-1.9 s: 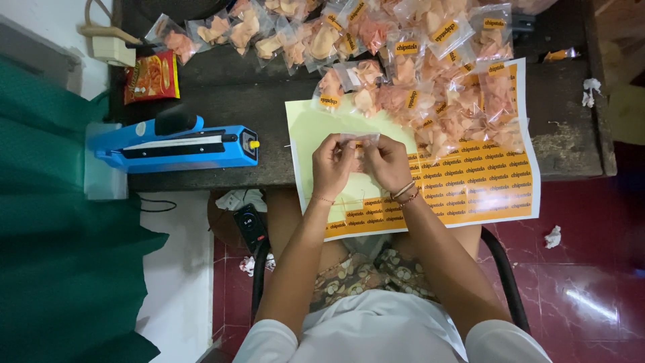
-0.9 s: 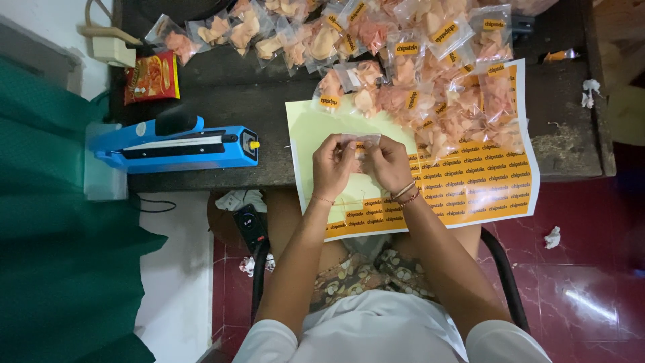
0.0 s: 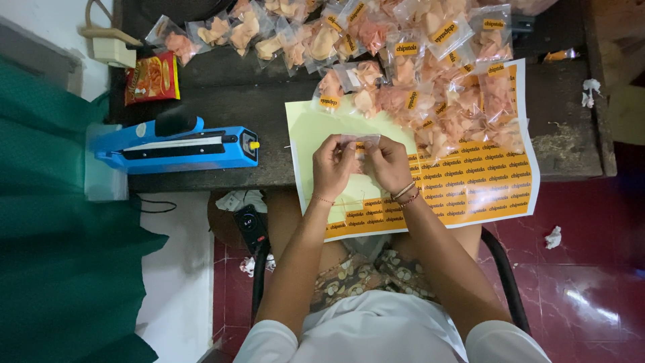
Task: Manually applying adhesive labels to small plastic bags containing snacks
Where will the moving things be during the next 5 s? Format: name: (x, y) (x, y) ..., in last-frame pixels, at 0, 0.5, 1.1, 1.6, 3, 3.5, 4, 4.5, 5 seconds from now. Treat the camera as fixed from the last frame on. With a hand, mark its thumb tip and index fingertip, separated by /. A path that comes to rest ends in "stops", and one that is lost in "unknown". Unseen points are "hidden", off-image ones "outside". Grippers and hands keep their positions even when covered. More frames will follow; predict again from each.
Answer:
right hand: (368, 138)/(367, 159) (369, 140)/(367, 158) (362, 144)/(360, 151) (363, 143)/(360, 150) (368, 140)/(365, 157) (362, 146)/(359, 150) (364, 149)/(360, 155) (369, 153)/(365, 158) (364, 144)/(359, 151)

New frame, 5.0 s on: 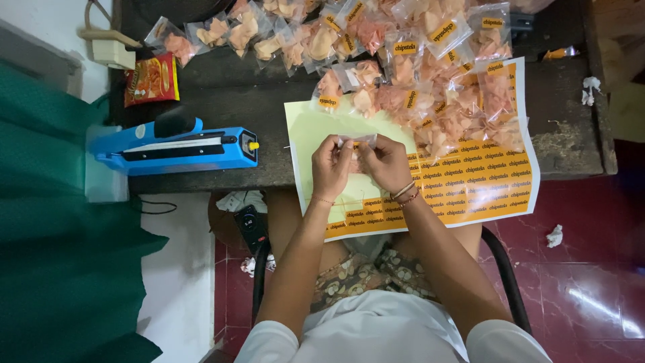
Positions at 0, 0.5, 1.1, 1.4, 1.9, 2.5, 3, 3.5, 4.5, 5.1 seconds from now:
small clear snack bag with orange label: (357, 152) (358, 152) (357, 153) (356, 152) (356, 152) (355, 151) (368, 134) (406, 30) outside outside
small clear snack bag: (292, 54) (292, 54) (292, 54) (292, 54) (292, 54) (292, 54) (292, 54) (292, 54) (292, 54) (330, 46)
left hand: (349, 142)/(350, 149) (348, 140)/(351, 148) (347, 140)/(350, 145) (347, 140)/(350, 145) (343, 137)/(350, 145) (346, 139)/(347, 141) (322, 131)/(337, 127) (317, 135)/(353, 144) (318, 135)/(349, 142) (323, 135)/(346, 133)
right hand: (363, 144)/(358, 151) (369, 142)/(361, 153) (365, 140)/(361, 153) (362, 137)/(360, 152) (365, 138)/(360, 147) (364, 140)/(360, 149) (376, 129)/(372, 142) (415, 13)/outside (296, 60)/(307, 44) (330, 45)/(330, 35)

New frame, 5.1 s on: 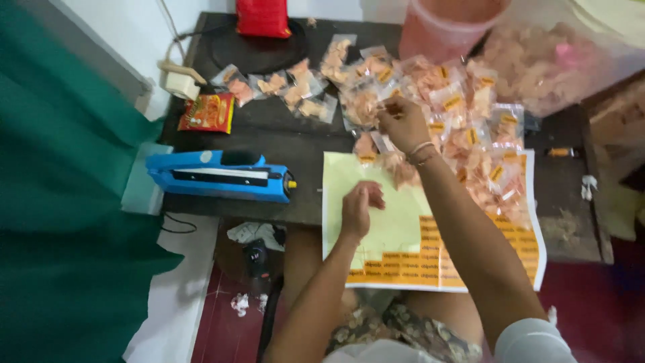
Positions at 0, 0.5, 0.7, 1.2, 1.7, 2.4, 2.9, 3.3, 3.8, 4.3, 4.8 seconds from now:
small clear snack bag: (379, 114) (374, 184) (371, 186) (364, 162) (315, 240) (339, 238) (315, 247) (318, 244) (314, 244) (317, 250) (318, 249)
left hand: (362, 187)/(381, 188) (384, 184)/(383, 191) (380, 185)/(380, 189) (381, 162)/(364, 161) (340, 249)/(320, 236) (364, 248)/(350, 232) (339, 264)/(329, 259) (344, 252)/(338, 241) (339, 250)/(337, 250) (347, 267)/(335, 260) (344, 265)/(328, 247)
right hand: (379, 113)/(380, 105) (398, 209)/(401, 191) (421, 238)/(429, 222) (429, 253)/(433, 233) (435, 218)/(438, 204) (413, 269)/(414, 226) (402, 259)/(404, 224) (376, 276)/(374, 232) (354, 277)/(349, 252) (356, 271)/(354, 253) (355, 271)/(352, 257)

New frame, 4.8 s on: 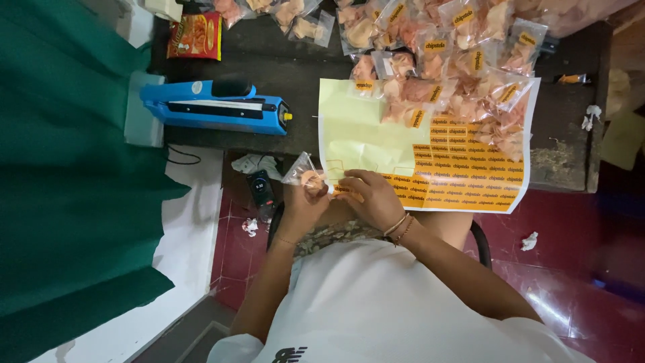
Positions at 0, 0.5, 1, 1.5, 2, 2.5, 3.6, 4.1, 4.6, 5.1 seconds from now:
small clear snack bag: (307, 176) (313, 180) (312, 180) (308, 184) (331, 179) (343, 184) (362, 173) (363, 175) stops
orange chipstela sticker label: (342, 189) (343, 192) (354, 191) (359, 181) (373, 183) (380, 185) (369, 183) stops
left hand: (332, 191)/(317, 175) (331, 195)/(318, 176) (328, 196)/(312, 175) (324, 196)/(307, 177) (355, 188)/(341, 191) (364, 193)/(341, 168) (362, 180)/(368, 166) (356, 180)/(367, 165) (361, 181)/(371, 166) (363, 181)/(372, 165)
right hand: (342, 196)/(340, 184) (342, 195)/(342, 187) (346, 188)/(342, 184) (361, 179)/(357, 173) (375, 183)/(372, 176) (391, 184)/(388, 177) (383, 184)/(386, 167) stops

